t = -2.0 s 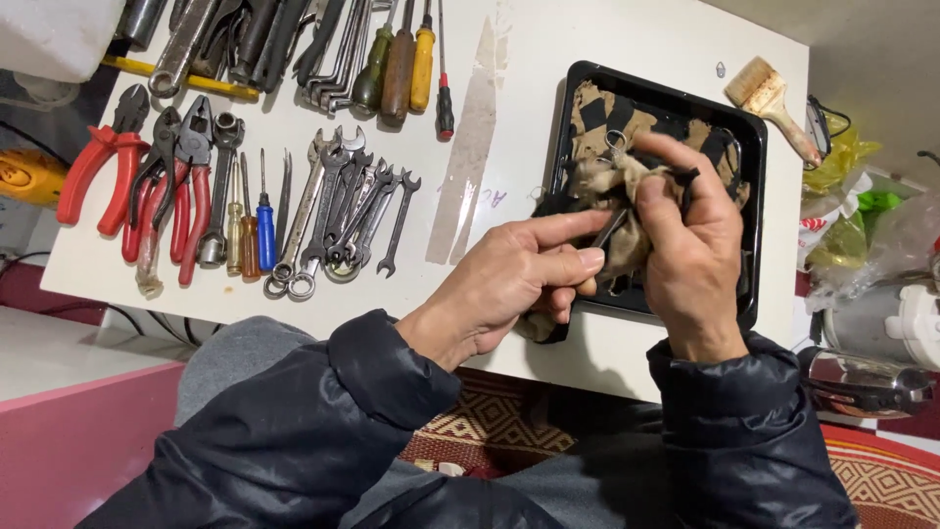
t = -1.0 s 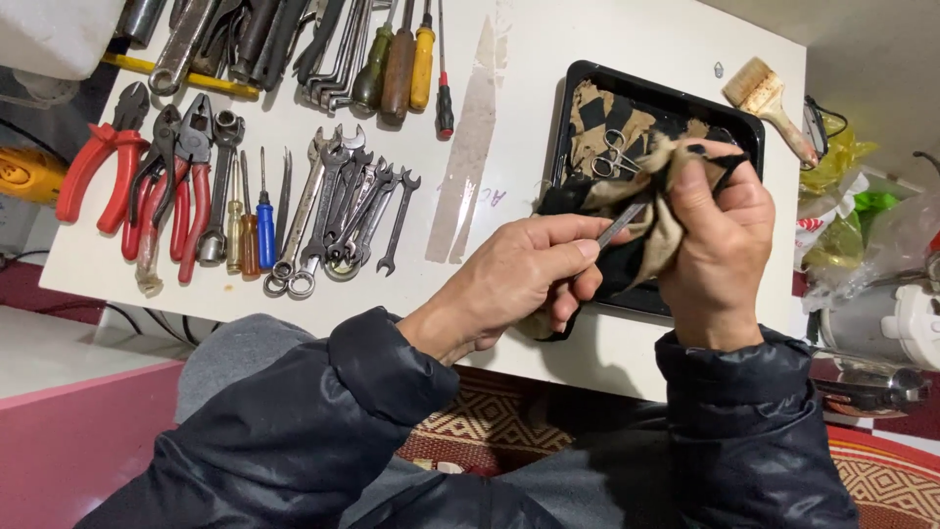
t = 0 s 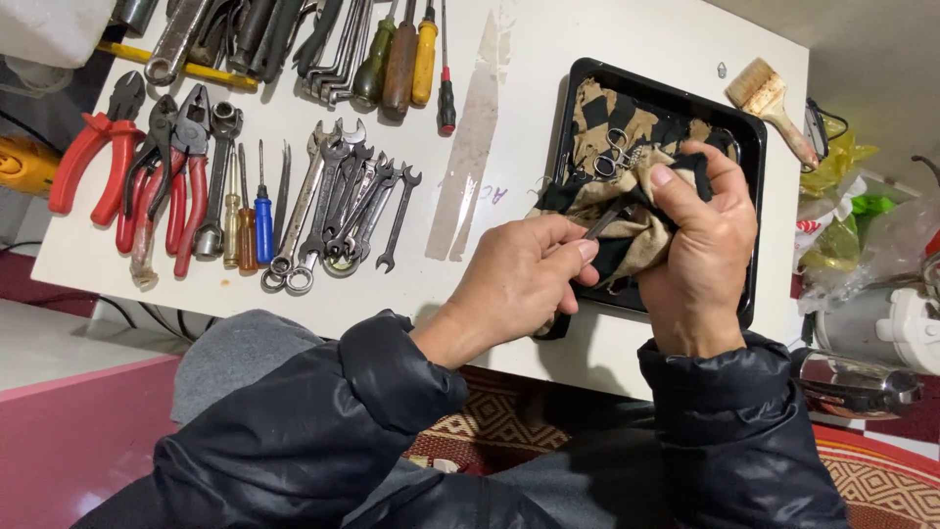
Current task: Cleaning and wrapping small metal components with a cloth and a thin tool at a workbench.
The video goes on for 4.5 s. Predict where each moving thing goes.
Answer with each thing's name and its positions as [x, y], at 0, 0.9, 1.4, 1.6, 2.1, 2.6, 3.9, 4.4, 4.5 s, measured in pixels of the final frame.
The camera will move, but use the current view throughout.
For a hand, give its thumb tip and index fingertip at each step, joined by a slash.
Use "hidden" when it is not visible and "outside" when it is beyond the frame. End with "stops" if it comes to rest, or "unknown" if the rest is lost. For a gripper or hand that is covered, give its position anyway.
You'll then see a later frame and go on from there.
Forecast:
dark open-end wrench: [605, 217] [602, 191] [601, 189] [611, 221] [611, 205] [609, 198] [603, 196] [591, 208] [600, 215]
tan and black striped cloth: [629, 220] [603, 231] [598, 228] [630, 215] [618, 220] [612, 222] [640, 225] [604, 256] [614, 253]
left hand: [581, 246]/[591, 245] [579, 229]/[590, 232] [576, 228]/[586, 244] [591, 247]/[603, 252] [588, 232]/[599, 235] [585, 230]/[598, 227] [555, 204]/[574, 203] [551, 200]/[571, 209] [561, 229]/[577, 224]
right hand: [652, 171]/[692, 146] [597, 198]/[645, 158] [588, 205]/[636, 161] [642, 162]/[690, 130] [609, 171]/[667, 129] [599, 182]/[657, 129] [749, 147]/[757, 168] [640, 192]/[642, 190] [649, 172]/[650, 169]

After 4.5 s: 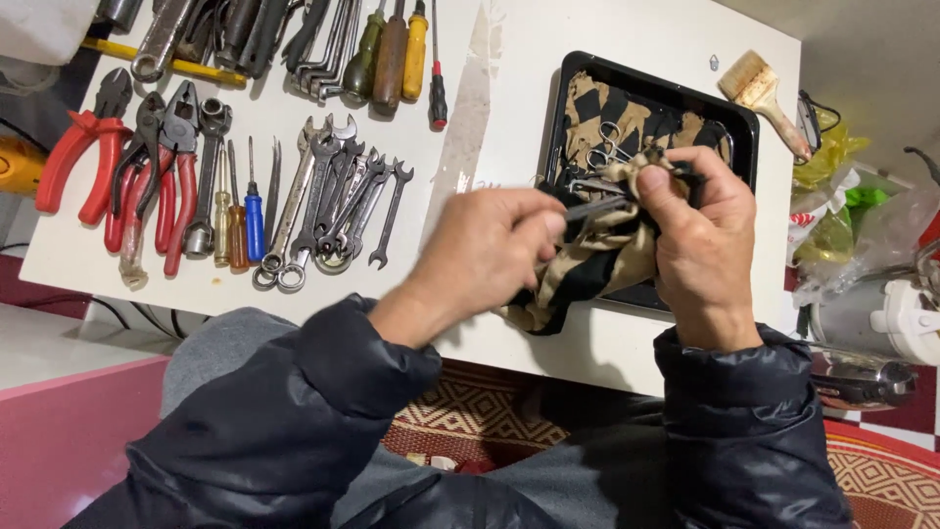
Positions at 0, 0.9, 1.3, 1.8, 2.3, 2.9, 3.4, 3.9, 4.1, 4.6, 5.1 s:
dark open-end wrench: [590, 209] [611, 211] [603, 170] [597, 208] [603, 194] [603, 185] [599, 207] [590, 207] [590, 206] [595, 206] [603, 191]
tan and black striped cloth: [605, 247] [612, 232] [576, 227] [607, 219] [601, 224] [587, 230] [610, 223] [615, 218] [615, 217] [617, 220] [593, 228]
left hand: [552, 223]/[568, 218] [568, 237]/[578, 240] [562, 217]/[574, 221] [577, 230]/[576, 221] [578, 224]/[584, 219] [567, 200]/[578, 215] [572, 226]/[573, 226] [573, 225]/[580, 225] [571, 225]/[582, 227] [571, 225]/[581, 226] [570, 218]/[580, 219]
right hand: [639, 165]/[640, 162] [674, 146]/[662, 159] [623, 169]/[619, 153] [645, 153]/[664, 134] [606, 169]/[655, 128] [589, 183]/[627, 152] [640, 153]/[684, 135] [632, 159]/[677, 134] [642, 152]/[682, 134] [644, 144]/[688, 128] [597, 170]/[650, 132]

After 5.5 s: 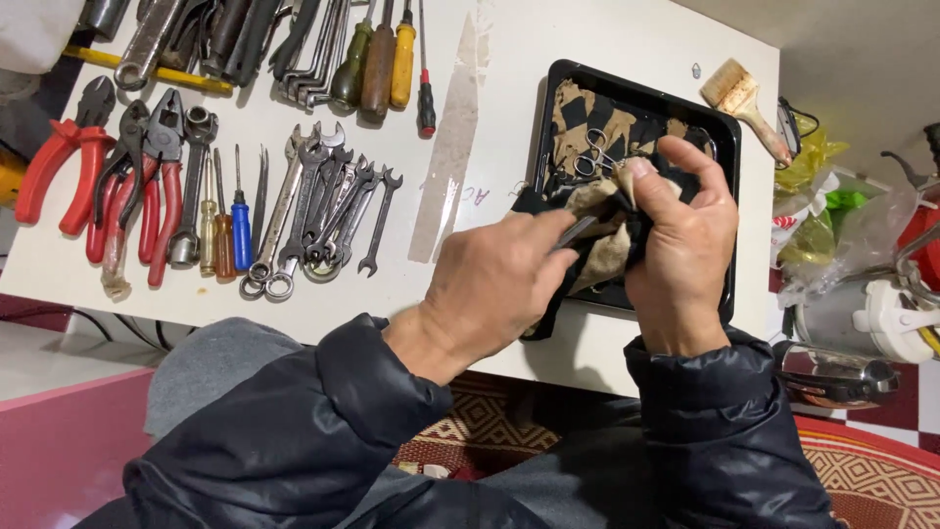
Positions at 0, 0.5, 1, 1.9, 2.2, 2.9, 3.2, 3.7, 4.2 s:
dark open-end wrench: [585, 225] [585, 199] [583, 196] [569, 214] [570, 206] [567, 202] [573, 207] [577, 218] [540, 177]
tan and black striped cloth: [602, 235] [580, 237] [582, 235] [577, 264] [580, 259] [597, 228] [587, 247] [596, 238] [556, 268]
left hand: [570, 245]/[570, 222] [558, 234]/[566, 265] [556, 234]/[575, 260] [526, 203]/[544, 226] [536, 208]/[556, 222] [536, 215]/[554, 225] [535, 214]/[552, 224] [549, 236]/[563, 239] [543, 175]/[546, 192]
right hand: [630, 162]/[668, 144] [571, 187]/[623, 144] [580, 185]/[622, 150] [595, 209]/[589, 183] [609, 176]/[609, 170] [650, 155]/[643, 139] [622, 174]/[619, 165] [635, 163]/[628, 164] [579, 191]/[573, 190]

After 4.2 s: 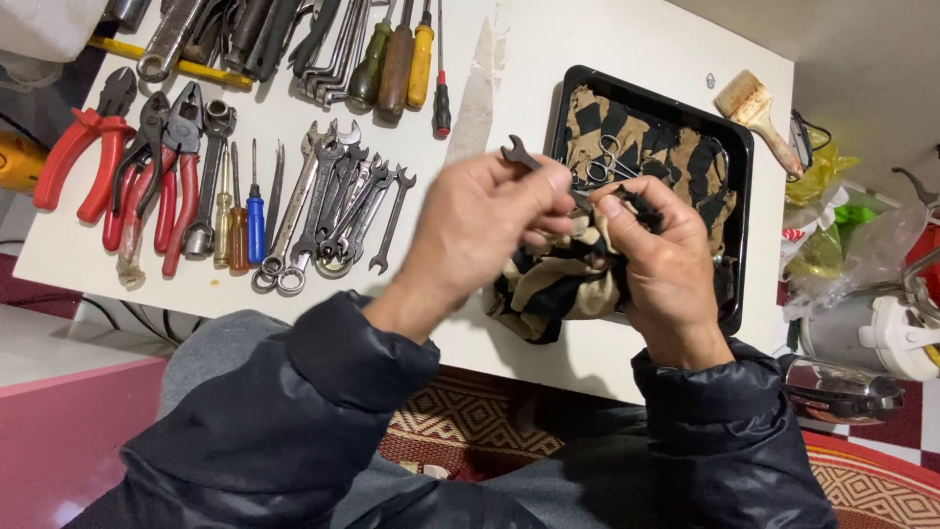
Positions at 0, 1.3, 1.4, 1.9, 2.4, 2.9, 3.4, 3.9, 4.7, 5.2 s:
dark open-end wrench: [558, 181] [578, 186] [582, 182] [579, 162] [575, 157] [600, 182] [597, 236] [605, 222] [619, 197] [585, 173]
tan and black striped cloth: [570, 272] [633, 223] [593, 223] [573, 201] [581, 224] [578, 241] [617, 232] [595, 204] [591, 211] [640, 204]
left hand: [562, 178]/[563, 196] [560, 224]/[573, 245] [550, 231]/[573, 249] [557, 221]/[573, 221] [550, 213]/[577, 207] [545, 232]/[574, 242] [564, 252]/[581, 265] [571, 237]/[582, 244] [566, 248]/[593, 272] [558, 223]/[573, 227]
right hand: [596, 196]/[589, 195] [698, 161]/[687, 143] [649, 190]/[642, 162] [602, 204]/[600, 185] [606, 198]/[598, 179] [578, 217]/[567, 221] [669, 164]/[646, 192] [606, 205]/[597, 226] [602, 204]/[579, 214] [693, 154]/[641, 155]

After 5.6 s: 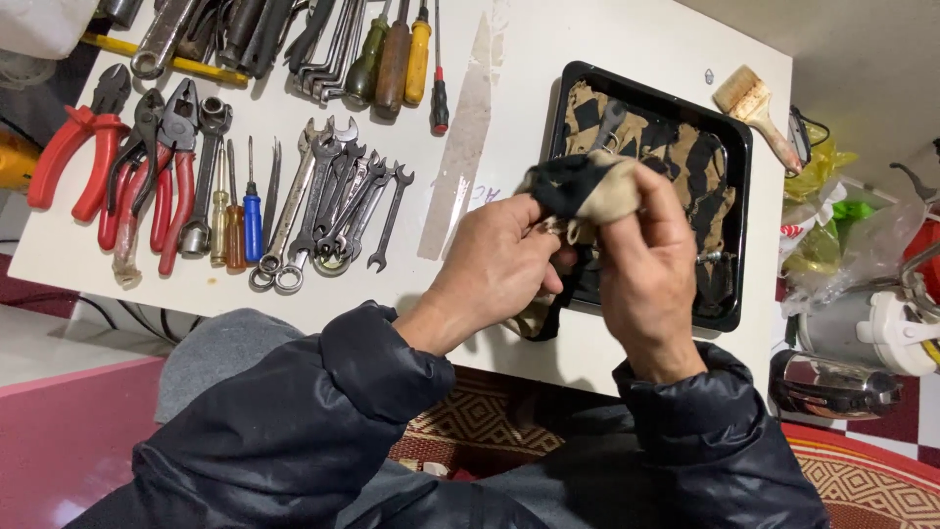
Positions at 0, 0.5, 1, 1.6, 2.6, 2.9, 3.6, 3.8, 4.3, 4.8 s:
dark open-end wrench: [595, 150] [603, 168] [609, 174] [598, 220] [589, 230] [600, 227] [596, 222] [600, 205] [604, 217] [602, 230]
tan and black striped cloth: [583, 194] [565, 205] [570, 207] [624, 179] [582, 208] [610, 192] [606, 192] [631, 187] [617, 186] [596, 207]
left hand: [552, 228]/[572, 239] [553, 246]/[572, 271] [570, 237]/[584, 271] [586, 250]/[614, 249] [561, 252]/[554, 268] [576, 249]/[573, 250] [583, 241]/[594, 238] [576, 234]/[585, 233] [578, 237]/[608, 248] [581, 250]/[585, 270]
right hand: [608, 193]/[606, 164] [590, 196]/[608, 190] [597, 198]/[625, 197] [692, 162]/[684, 136] [611, 200]/[623, 179] [672, 168]/[684, 165] [647, 163]/[672, 161] [695, 165]/[717, 164] [674, 171]/[700, 165] [637, 194]/[657, 174]

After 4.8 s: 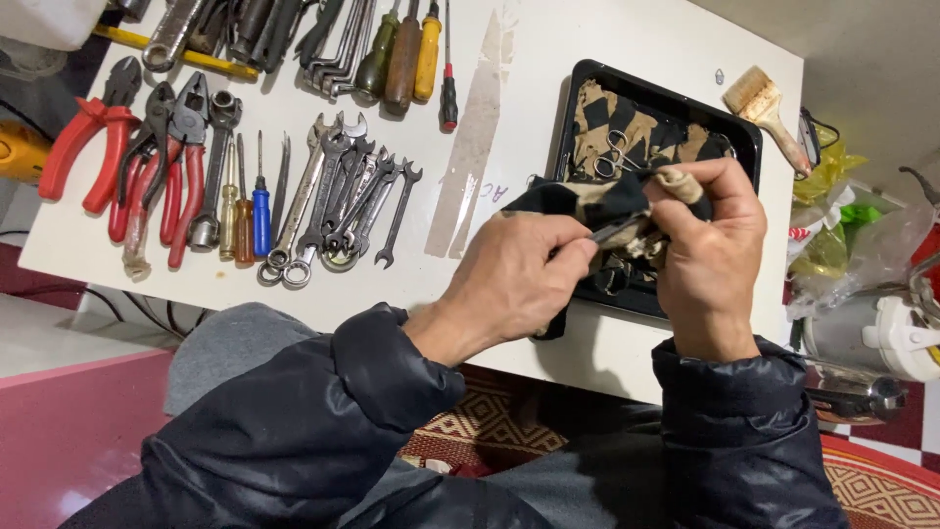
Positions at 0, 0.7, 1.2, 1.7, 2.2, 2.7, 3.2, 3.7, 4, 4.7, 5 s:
dark open-end wrench: [611, 229] [617, 213] [607, 211] [617, 203] [617, 202] [616, 204] [615, 206] [621, 204] [625, 209] [609, 213] [596, 219]
tan and black striped cloth: [605, 206] [606, 191] [603, 185] [616, 183] [615, 187] [585, 195] [593, 187] [597, 185] [606, 189] [590, 189] [587, 197]
left hand: [591, 248]/[593, 269] [556, 255]/[588, 222] [557, 247]/[580, 220] [559, 243]/[582, 217] [555, 241]/[580, 223] [593, 221]/[588, 227] [595, 232]/[602, 232] [607, 223]/[614, 240] [607, 226]/[612, 233] [594, 239]/[605, 268] [586, 234]/[598, 271]
right hand: [646, 193]/[667, 174] [657, 172]/[669, 172] [667, 175]/[683, 173] [693, 161]/[698, 164] [699, 162]/[706, 164] [616, 194]/[635, 182] [657, 171]/[682, 159] [658, 173]/[680, 162] [667, 173]/[692, 165] [638, 171]/[664, 165] [615, 191]/[648, 183]

